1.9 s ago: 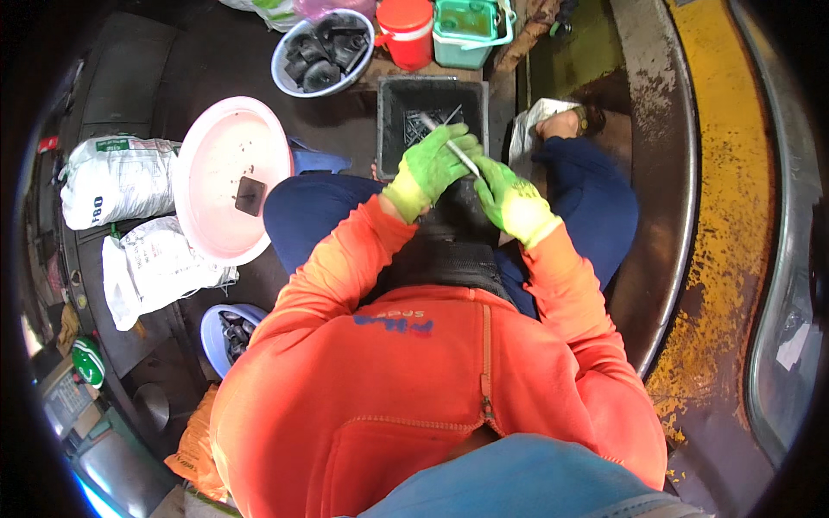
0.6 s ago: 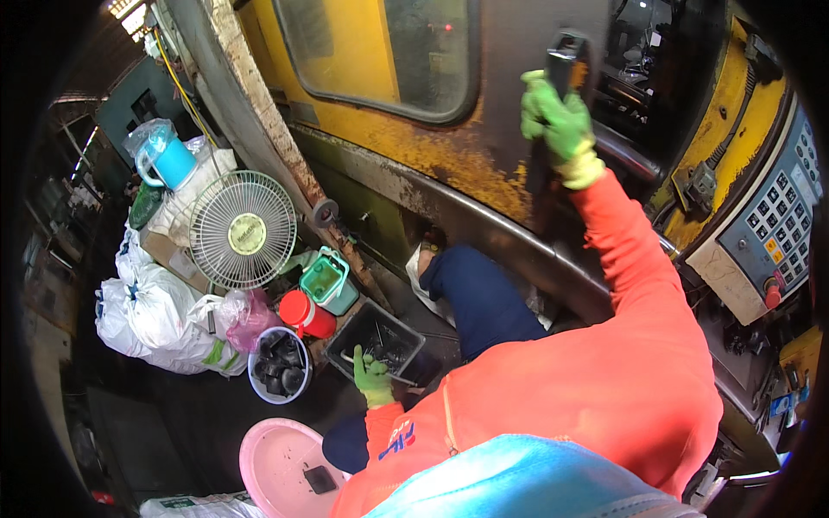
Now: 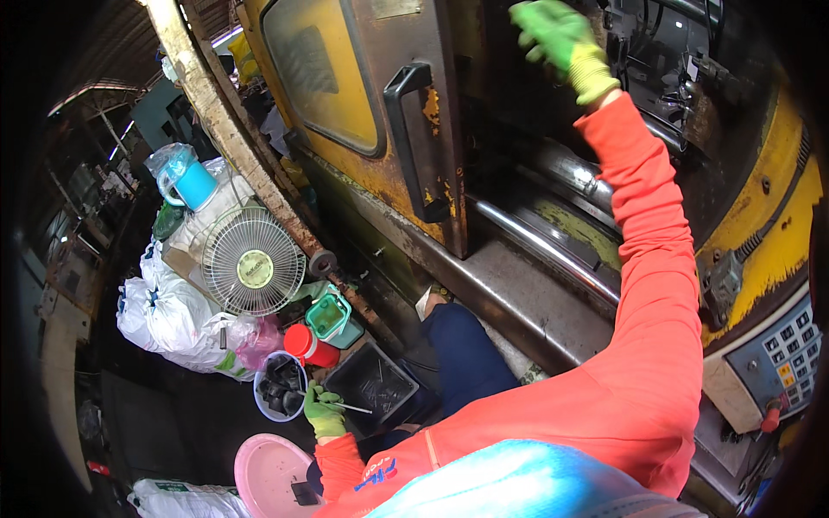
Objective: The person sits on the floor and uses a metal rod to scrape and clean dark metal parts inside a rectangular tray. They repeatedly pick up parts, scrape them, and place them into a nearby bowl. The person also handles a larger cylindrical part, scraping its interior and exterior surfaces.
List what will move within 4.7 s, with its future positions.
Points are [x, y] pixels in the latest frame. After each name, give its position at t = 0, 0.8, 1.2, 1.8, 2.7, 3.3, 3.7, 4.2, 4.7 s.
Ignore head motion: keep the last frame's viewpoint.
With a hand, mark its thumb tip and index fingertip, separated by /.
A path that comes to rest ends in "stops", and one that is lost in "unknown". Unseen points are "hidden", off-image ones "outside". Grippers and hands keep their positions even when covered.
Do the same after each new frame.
bent metal rod: [337, 404] [354, 389] [325, 288] [292, 402] [280, 464] [393, 414] [388, 424] [385, 428] [383, 429]
yellow sliding machine door with window: [352, 104] [352, 104] [352, 104] [353, 140] [377, 135] [452, 142] [499, 133] stops
black square-flanged molded part: hidden [642, 44] [511, 21] [242, 457] [279, 467] [297, 470] stops
left hand: [307, 388]/[310, 383] [311, 348]/[322, 348] [337, 283]/[354, 287] [261, 467]/[250, 458] [254, 459]/[250, 451] [371, 402]/[376, 398] [367, 409]/[371, 407] [364, 418]/[369, 413] [364, 418]/[369, 414]
right hand: [528, 20]/[529, 32] [638, 53]/[637, 62] [545, 60]/[527, 44] [417, 99]/[447, 74] [456, 194]/[473, 175] [531, 206]/[540, 181] [623, 232]/[633, 214] [643, 242]/[651, 219] [635, 231]/[663, 220]

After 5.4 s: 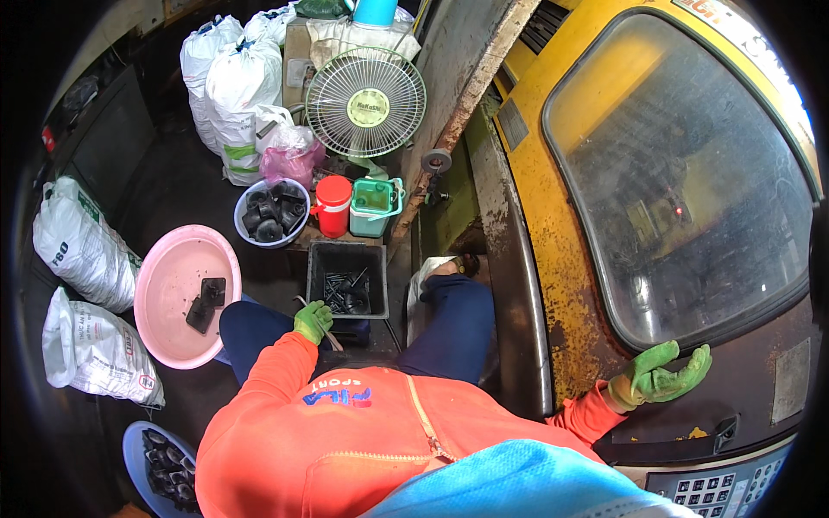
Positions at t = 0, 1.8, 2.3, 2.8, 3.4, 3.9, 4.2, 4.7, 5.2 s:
bent metal rod: [320, 324] [357, 256] [412, 228] [401, 233] [371, 257] [338, 301] [333, 298] [335, 289] [335, 292]
black square-flanged molded part: hidden [363, 288] hidden hidden [341, 279] [320, 297] stops
left hand: [314, 301]/[320, 302] [350, 243]/[359, 230] [363, 301]/[364, 298] [348, 294]/[348, 294] [348, 290]/[327, 262] [327, 307]/[315, 285] stops
right hand: [681, 345]/[702, 350] [376, 293]/[377, 271] [412, 243]/[399, 241] [395, 256]/[391, 258] [360, 280]/[358, 281] [356, 316]/[356, 318] stops

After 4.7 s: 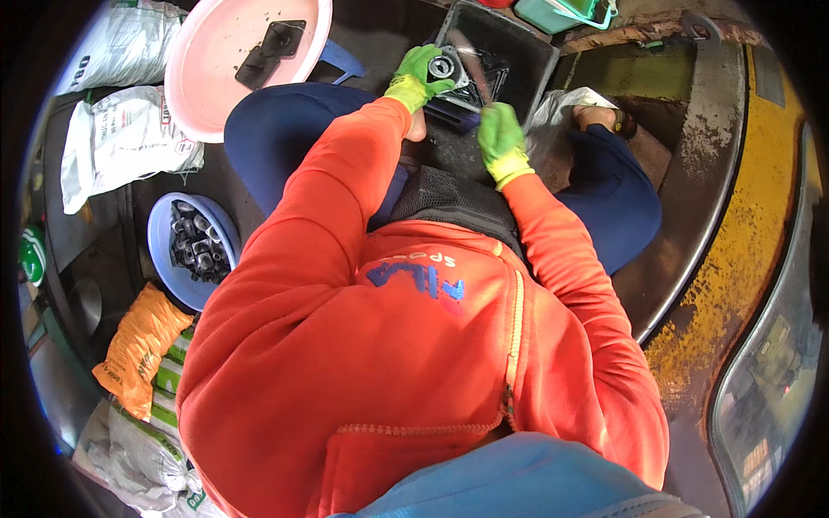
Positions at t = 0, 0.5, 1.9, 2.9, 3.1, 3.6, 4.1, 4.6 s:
bent metal rod: [474, 71] [472, 74] [464, 86] [463, 99] [501, 51] [650, 91] [632, 79] [591, 71]
black square-flanged molded part: [443, 69] [443, 69] [439, 69] [442, 70] [440, 59] outside hidden hidden
left hand: [446, 82]/[440, 51] [446, 86]/[443, 52] [445, 85]/[437, 51] [442, 89]/[438, 54] [451, 71]/[437, 45] outside [480, 97]/[482, 92] [480, 56]/[466, 47]
right hand: [483, 110]/[485, 109] [484, 112]/[486, 116] [480, 116]/[485, 124] [477, 118]/[482, 125] [514, 103]/[517, 104] [624, 130]/[605, 132] [614, 115]/[595, 120] [585, 107]/[569, 113]

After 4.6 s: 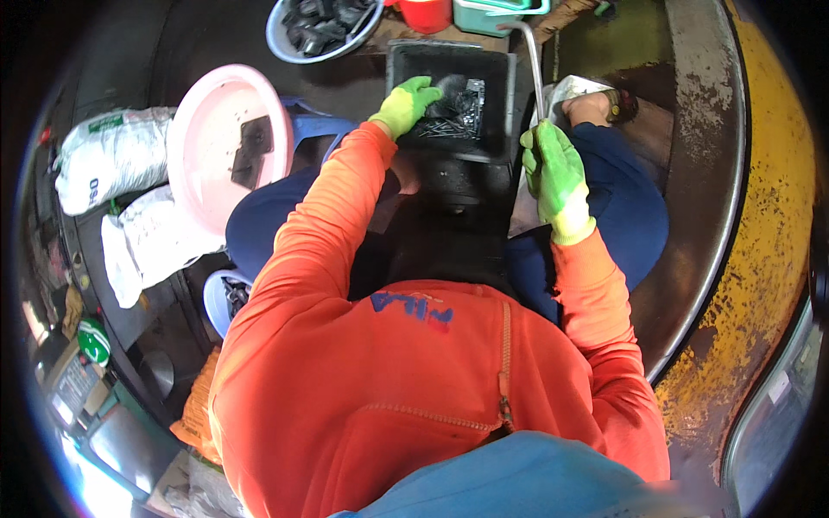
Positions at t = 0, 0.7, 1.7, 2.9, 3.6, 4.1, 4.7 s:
bent metal rod: [536, 78] [428, 133] [424, 119] [505, 96] [501, 95] [520, 96] [510, 100]
black square-flanged molded part: [449, 95] [404, 115] [403, 117] hidden hidden hidden hidden
left hand: [438, 92]/[426, 83] [413, 134]/[395, 98] [417, 130]/[401, 98] [309, 58]/[312, 52] outside outside outside
right hand: [543, 125]/[527, 139] [451, 158]/[462, 161] [449, 155]/[459, 156] [522, 152]/[513, 162] [514, 150]/[504, 163] [530, 156]/[516, 166] [521, 155]/[508, 169]

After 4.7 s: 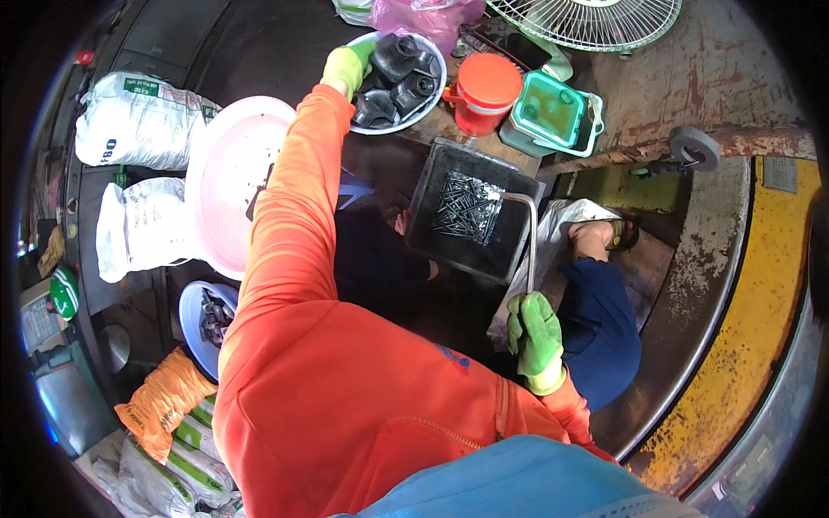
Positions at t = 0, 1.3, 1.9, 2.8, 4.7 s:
bent metal rod: [532, 246] [526, 236] [599, 236] [642, 136] hidden
small lavender bowl of black parts: [392, 82] [381, 87] [452, 181] [474, 202] [468, 503]
left hand: [374, 46]/[374, 55] [359, 139]/[350, 133] [404, 229]/[402, 223] [423, 218]/[422, 222] [543, 403]/[541, 352]
right hand: [527, 298]/[512, 307] [525, 282]/[511, 293] [576, 267]/[553, 269] [614, 166]/[608, 160] [532, 328]/[540, 290]

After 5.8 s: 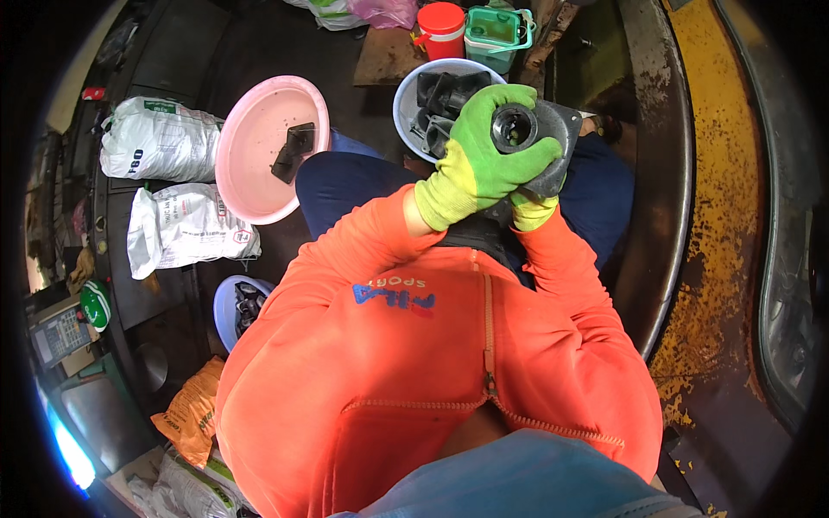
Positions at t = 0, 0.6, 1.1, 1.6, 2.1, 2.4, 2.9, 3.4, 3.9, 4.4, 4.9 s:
black square-flanged molded part: [527, 139] [528, 152] [533, 126] [518, 157] [517, 170] [520, 143] [510, 202] [486, 117] [447, 136] [443, 138] [447, 115]
left hand: [544, 151]/[530, 103] [537, 168]/[543, 120] [514, 139]/[535, 86] [526, 183]/[546, 145] [497, 205]/[548, 162] [533, 168]/[543, 117] [504, 237]/[538, 207] [495, 145]/[510, 82] [427, 93]/[476, 90] [438, 100]/[476, 87] [434, 101]/[456, 49]
right hand: [538, 129]/[517, 105] [513, 159]/[502, 123] [523, 127]/[515, 92] [492, 179]/[493, 129] [483, 170]/[486, 123] [504, 138]/[505, 106] [501, 235]/[486, 168] [526, 109]/[502, 98] [517, 120]/[514, 106] [497, 143]/[489, 125] [481, 140]/[469, 125]

